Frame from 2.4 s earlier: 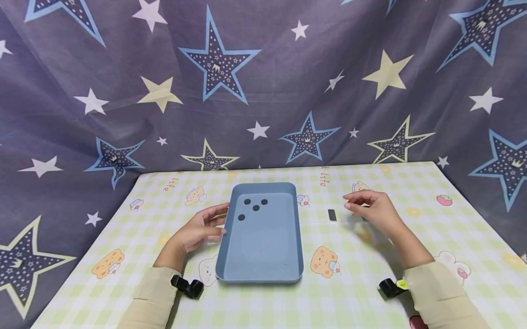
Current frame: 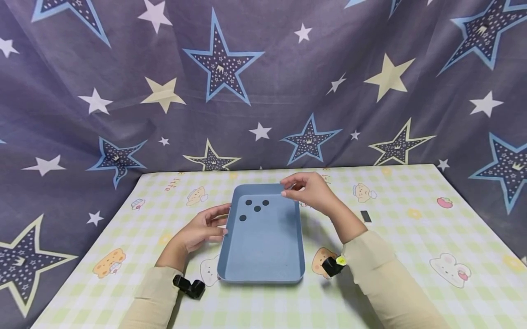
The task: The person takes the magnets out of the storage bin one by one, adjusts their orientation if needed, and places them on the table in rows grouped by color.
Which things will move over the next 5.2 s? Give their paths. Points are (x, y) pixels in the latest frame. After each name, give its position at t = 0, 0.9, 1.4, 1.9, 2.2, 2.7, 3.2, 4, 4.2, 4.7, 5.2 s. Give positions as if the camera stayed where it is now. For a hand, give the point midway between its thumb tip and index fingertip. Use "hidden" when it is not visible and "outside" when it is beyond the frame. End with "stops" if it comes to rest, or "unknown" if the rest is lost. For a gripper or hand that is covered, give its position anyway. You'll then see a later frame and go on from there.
round black magnet: (258, 208) (258, 208) (258, 208) (258, 208) (258, 208) (258, 211) (258, 210) (254, 202) (256, 200) (260, 200) (271, 201)
right hand: (275, 188) (260, 184) (255, 194) (254, 205) (251, 207) (251, 211) (251, 209) (248, 202) (249, 201) (254, 200) (263, 201)

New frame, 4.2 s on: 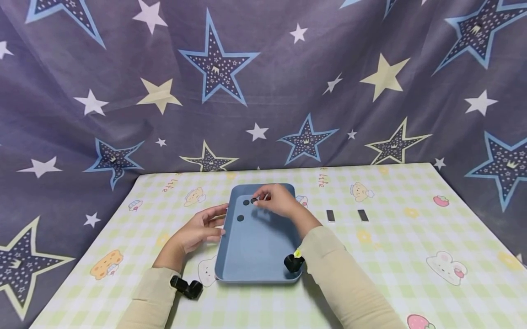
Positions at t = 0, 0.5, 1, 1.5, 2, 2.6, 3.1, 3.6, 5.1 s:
round black magnet: (253, 200) (257, 200) (268, 201) (276, 206) (285, 213) (297, 220) (306, 222) (318, 222) (323, 237)
right hand: (247, 201) (251, 200) (260, 202) (269, 206) (279, 213) (290, 221) (299, 222) (312, 223) (314, 232)

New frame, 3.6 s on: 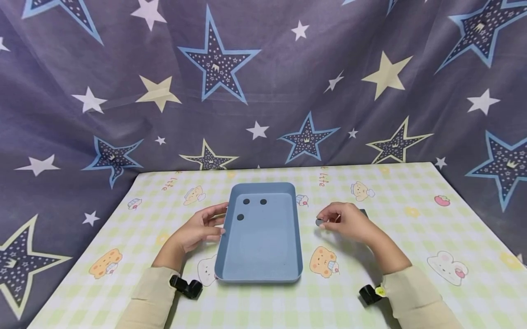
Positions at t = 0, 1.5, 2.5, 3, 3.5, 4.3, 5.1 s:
round black magnet: (319, 222) (324, 237) (324, 237) (324, 237) (324, 237) hidden hidden
right hand: (313, 222) (315, 232) (304, 217) (290, 209) (276, 204) (262, 193) (258, 195)

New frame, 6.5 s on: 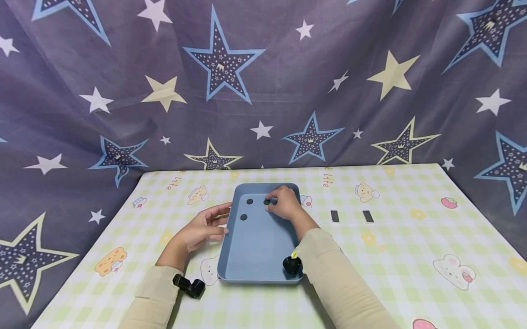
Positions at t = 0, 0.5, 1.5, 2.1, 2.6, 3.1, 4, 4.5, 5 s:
round black magnet: (267, 202) (267, 204) (263, 199) (263, 196) (266, 194) (273, 198) (301, 201) (322, 210) (333, 216)
right hand: (260, 202) (259, 205) (255, 199) (255, 196) (257, 195) (264, 199) (292, 202) (314, 209) (325, 217)

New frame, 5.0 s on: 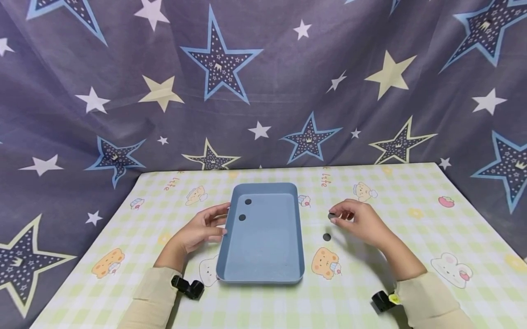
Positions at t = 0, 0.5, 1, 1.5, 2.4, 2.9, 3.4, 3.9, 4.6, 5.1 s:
round black magnet: (332, 216) (343, 222) (344, 232) (343, 235) stops
right hand: (323, 216) (335, 223) (336, 232) (336, 236) (336, 237) (328, 234) (316, 231) (300, 221) (271, 211) (255, 208)

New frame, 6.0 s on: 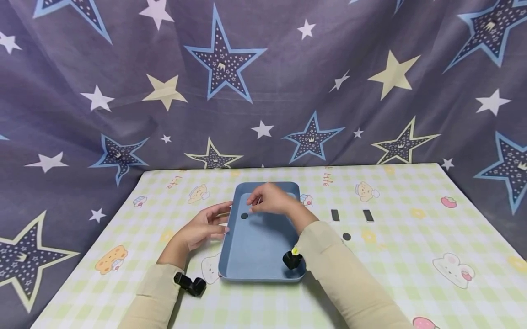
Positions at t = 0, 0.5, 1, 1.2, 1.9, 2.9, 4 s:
round black magnet: (245, 216) (245, 216) (245, 216) (244, 218) (246, 218) (248, 211) (256, 207)
right hand: (243, 208) (240, 214) (239, 216) (239, 217) (240, 218) (242, 212) (250, 207)

